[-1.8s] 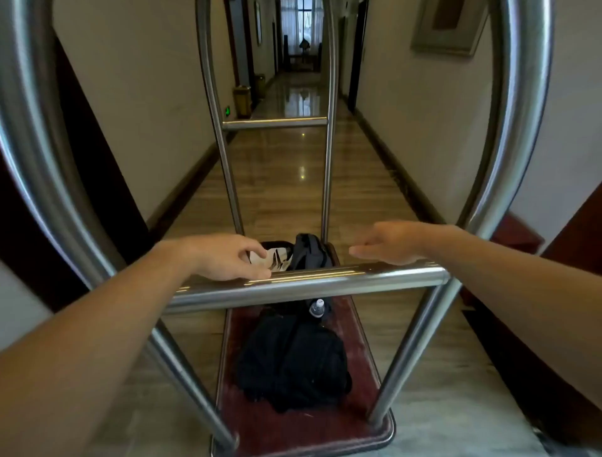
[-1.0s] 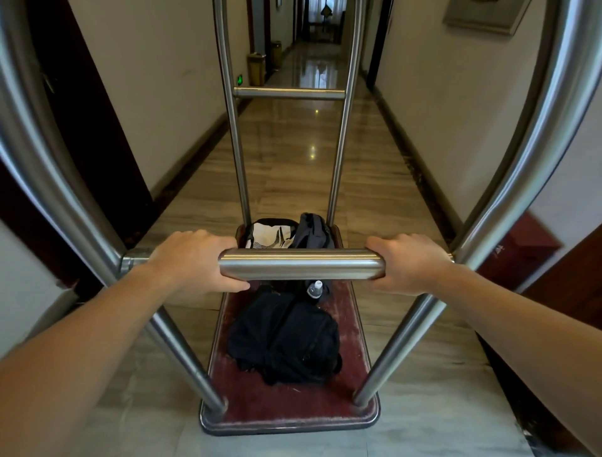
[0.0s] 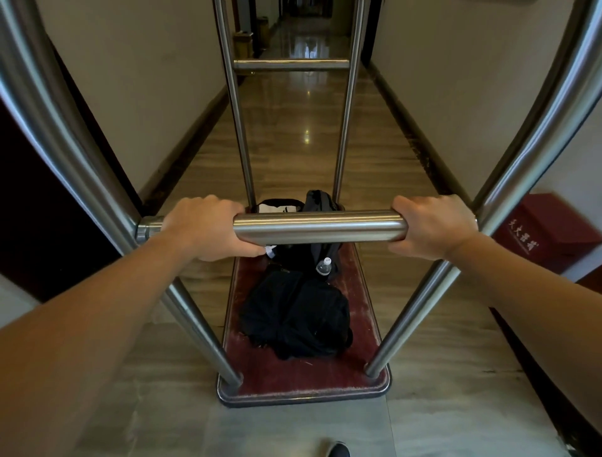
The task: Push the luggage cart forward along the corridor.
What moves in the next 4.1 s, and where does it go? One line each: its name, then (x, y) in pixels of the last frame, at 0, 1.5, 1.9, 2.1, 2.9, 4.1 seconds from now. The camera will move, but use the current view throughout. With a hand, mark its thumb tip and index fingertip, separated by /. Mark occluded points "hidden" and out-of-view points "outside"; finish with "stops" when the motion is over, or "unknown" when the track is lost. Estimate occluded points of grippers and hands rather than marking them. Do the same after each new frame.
steel luggage cart with red deck: (312, 227) (327, 122) (301, 100) (291, 91) (286, 62) (271, 40)
left hand: (269, 248)/(238, 229) (306, 128)/(289, 124) (280, 107)/(269, 104) (273, 98)/(263, 94) (271, 65)/(262, 64) (259, 42)/(254, 43)
right hand: (382, 240)/(396, 220) (368, 131)/(372, 120) (335, 110)/(340, 104) (325, 99)/(328, 94) (310, 68)/(312, 66) (289, 45)/(292, 42)

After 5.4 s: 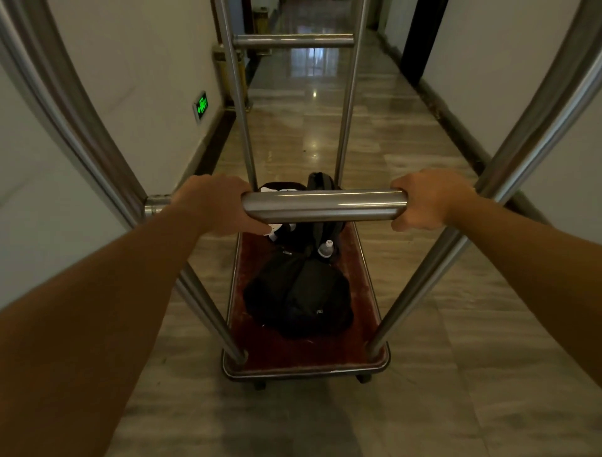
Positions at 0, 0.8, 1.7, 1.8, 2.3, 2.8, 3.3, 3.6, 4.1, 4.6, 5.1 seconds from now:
steel luggage cart with red deck: (318, 205) (297, 96) (278, 55) (278, 49) (287, 33) (293, 23) (296, 16) (299, 11) (306, 5) outside outside
left hand: (275, 227)/(250, 209) (271, 102)/(254, 99) (257, 59)/(250, 55) (258, 54)/(251, 51) (271, 34)/(262, 34) (280, 24)/(272, 26) (284, 16)/(277, 16) (287, 13)/(282, 13) (295, 5)/(290, 4) (289, 2)/(284, 1) outside
right hand: (389, 225)/(394, 204) (335, 105)/(341, 99) (305, 61)/(310, 56) (303, 54)/(309, 51) (307, 39)/(313, 37) (313, 30)/(317, 25) (314, 20)/(317, 16) (315, 14)/(318, 11) (320, 11)/(322, 7) (312, 3)/(314, 2) (304, 1)/(307, 0)

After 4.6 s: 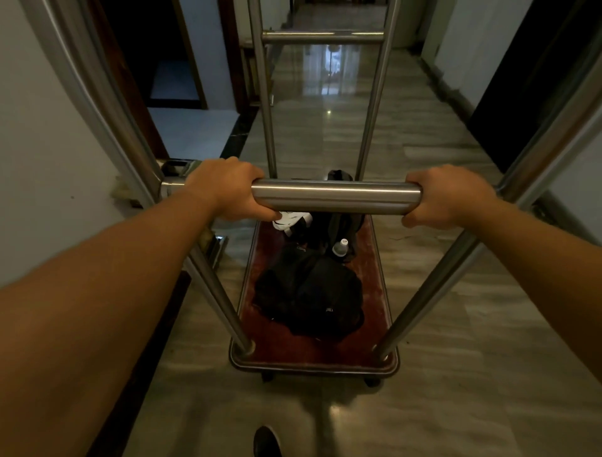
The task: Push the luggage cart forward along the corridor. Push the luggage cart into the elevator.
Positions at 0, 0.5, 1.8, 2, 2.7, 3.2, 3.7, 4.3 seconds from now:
steel luggage cart with red deck: (333, 196) (300, 132) (270, 53) (266, 48) (264, 33) (270, 24) (275, 14) (287, 10)
left hand: (283, 213)/(260, 194) (261, 139)/(248, 127) (249, 54)/(243, 50) (247, 47)/(242, 45) (250, 32)/(248, 28) (258, 26)/(257, 19) (266, 15)/(266, 12) (279, 10)/(280, 6)
right hand: (398, 220)/(405, 200) (345, 147)/(356, 137) (294, 65)/(302, 60) (287, 59)/(297, 54) (278, 42)/(287, 37) (279, 32)/(287, 27) (281, 21)/(287, 17) (290, 16)/(298, 13)

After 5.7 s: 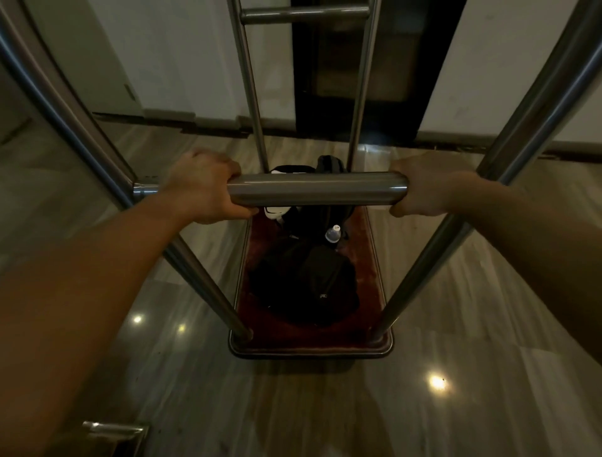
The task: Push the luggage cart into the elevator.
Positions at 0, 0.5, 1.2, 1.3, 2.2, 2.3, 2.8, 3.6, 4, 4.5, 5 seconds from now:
steel luggage cart with red deck: (312, 188) (254, 158) (205, 114) (194, 107) (160, 82) (166, 78) (202, 62) (266, 38) (296, 28) (333, 21) (366, 13)
left hand: (257, 210)/(236, 187) (205, 176)/(191, 157) (164, 121)/(159, 106) (156, 114)/(154, 100) (129, 81)/(136, 73) (138, 80)/(142, 71) (175, 62)/(175, 55) (243, 40)/(237, 33) (274, 29)/(270, 24) (309, 27)/(304, 19) (346, 19)/(338, 15)
right hand: (382, 212)/(388, 188) (313, 180)/(325, 163) (245, 135)/(258, 119) (236, 130)/(248, 114) (184, 100)/(201, 92) (187, 95)/(206, 88) (227, 79)/(240, 71) (291, 52)/(301, 44) (320, 33)/(330, 32) (360, 30)/(366, 24) (392, 16)/(398, 14)

